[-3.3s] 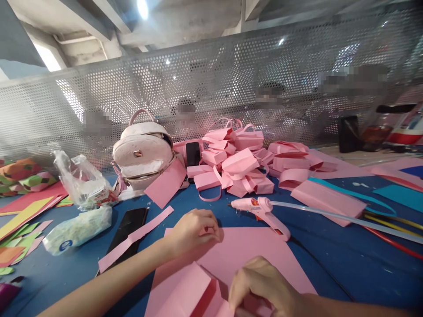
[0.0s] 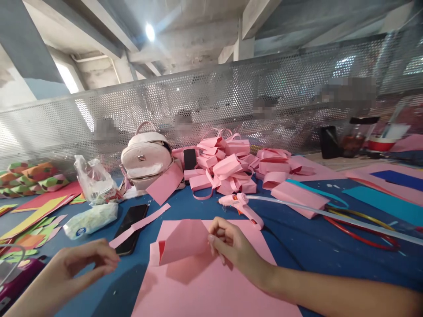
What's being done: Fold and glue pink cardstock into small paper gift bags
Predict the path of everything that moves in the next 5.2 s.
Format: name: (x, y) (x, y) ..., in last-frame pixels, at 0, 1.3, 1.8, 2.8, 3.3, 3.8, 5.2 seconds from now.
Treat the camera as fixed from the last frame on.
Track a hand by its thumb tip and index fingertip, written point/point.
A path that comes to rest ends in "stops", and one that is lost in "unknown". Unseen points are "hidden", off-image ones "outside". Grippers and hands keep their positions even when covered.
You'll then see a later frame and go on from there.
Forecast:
small pink paper gift bag: (182, 242) (180, 247) (180, 248) (179, 251) (178, 253) (183, 251) (180, 241)
left hand: (114, 269)/(114, 275) (139, 264)/(137, 272) (131, 268)/(128, 277) unknown
right hand: (206, 234)/(214, 241) (203, 235)/(212, 243) (203, 238)/(211, 243) (202, 240)/(210, 245) (202, 241)/(210, 245) (204, 239)/(213, 245) (188, 222)/(193, 227)

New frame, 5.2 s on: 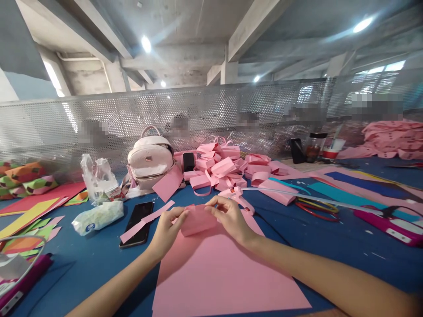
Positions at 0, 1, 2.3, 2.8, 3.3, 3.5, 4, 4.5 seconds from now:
small pink paper gift bag: (198, 220) (208, 238) (199, 215) (200, 219) (199, 218) (199, 219) (189, 200) (189, 190)
left hand: (189, 209)/(182, 226) (199, 250)/(206, 207) (194, 219)/(186, 198) (192, 213)/(196, 203) (190, 229)/(197, 203) (185, 231)/(200, 208) (185, 199)/(186, 189) (182, 191)/(183, 181)
right hand: (203, 206)/(206, 210) (215, 200)/(214, 207) (210, 202)/(205, 189) unknown

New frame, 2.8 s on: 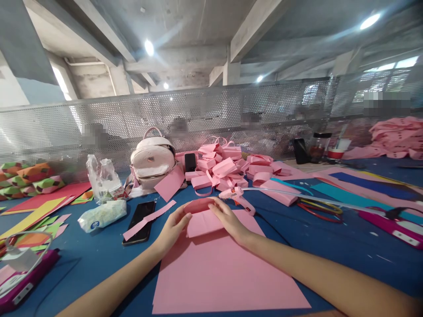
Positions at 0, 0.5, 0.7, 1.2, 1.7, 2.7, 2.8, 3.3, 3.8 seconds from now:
small pink paper gift bag: (201, 217) (200, 217) (199, 218) (191, 199) (190, 190) (195, 201) stops
pink cardstock rectangle: (170, 184) (170, 184) (170, 184) (170, 184) (170, 184) (170, 178) (169, 178) (196, 199) (219, 240)
pink hot glue gun: (236, 195) (236, 195) (236, 195) (236, 195) (238, 195) (254, 192) stops
left hand: (193, 212)/(197, 202) (190, 227)/(198, 202) (186, 229)/(200, 207) (186, 198)/(187, 189) (183, 190)/(184, 180) (165, 177)/(163, 172) (162, 175)/(161, 173) (173, 187)/(175, 184) (190, 235)/(192, 229)

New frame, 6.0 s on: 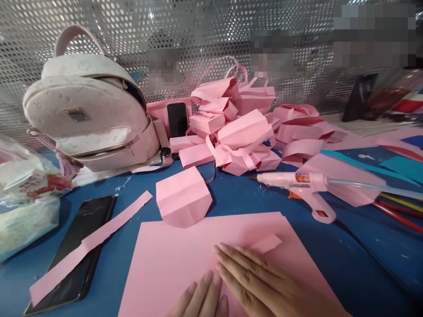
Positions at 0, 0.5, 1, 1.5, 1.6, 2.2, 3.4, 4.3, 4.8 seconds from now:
pink cardstock rectangle: (228, 269) (221, 288) (224, 304) outside outside outside (221, 305) (236, 300) outside
right hand: (248, 302)/(216, 271) outside/(209, 290) outside/(217, 298) outside/(223, 309) outside/(222, 308) outside/(225, 315) (265, 314)/(216, 289) (266, 309)/(267, 231) (247, 309)/(239, 285)

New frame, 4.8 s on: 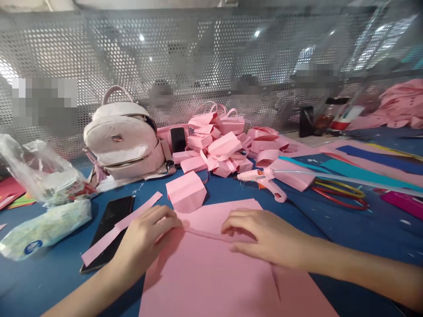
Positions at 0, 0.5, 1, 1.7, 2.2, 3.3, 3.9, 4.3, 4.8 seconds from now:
pink cardstock rectangle: (221, 262) (202, 258) (214, 234) (214, 237) (211, 237) (211, 238) (222, 237) (213, 232) (208, 235)
left hand: (177, 224)/(184, 230) (168, 230)/(185, 226) (194, 269)/(200, 282) (199, 247)/(198, 258) (196, 242)/(196, 254) (191, 245)/(202, 239) (204, 261)/(220, 248) (192, 242)/(193, 253) (189, 249)/(190, 261)
right hand: (230, 244)/(226, 236) (195, 243)/(194, 236) (231, 214)/(230, 207) (228, 243)/(237, 250) (228, 241)/(235, 248) (229, 246)/(236, 250) (244, 230)/(251, 241) (239, 218)/(246, 226) (225, 230)/(236, 237)

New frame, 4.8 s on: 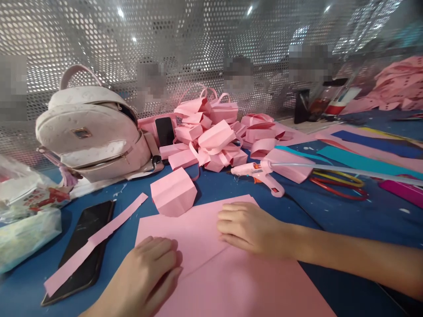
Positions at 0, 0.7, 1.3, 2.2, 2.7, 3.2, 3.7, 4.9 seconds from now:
pink cardstock rectangle: (199, 242) (200, 237) (206, 235) (211, 238) (201, 240) (203, 235) (205, 228) (196, 246)
left hand: (176, 262)/(178, 276) (180, 276)/(209, 253) (182, 260)/(221, 250) (184, 258)/(180, 271) (179, 260)/(182, 272) (186, 267)/(221, 246) (210, 257)/(222, 246) unknown
right hand: (217, 235)/(230, 241) (241, 217)/(243, 229) (254, 258)/(234, 238) (247, 229)/(248, 237) (230, 234)/(230, 241) (239, 247)/(220, 243) (248, 234)/(228, 230) (229, 282)/(209, 247)

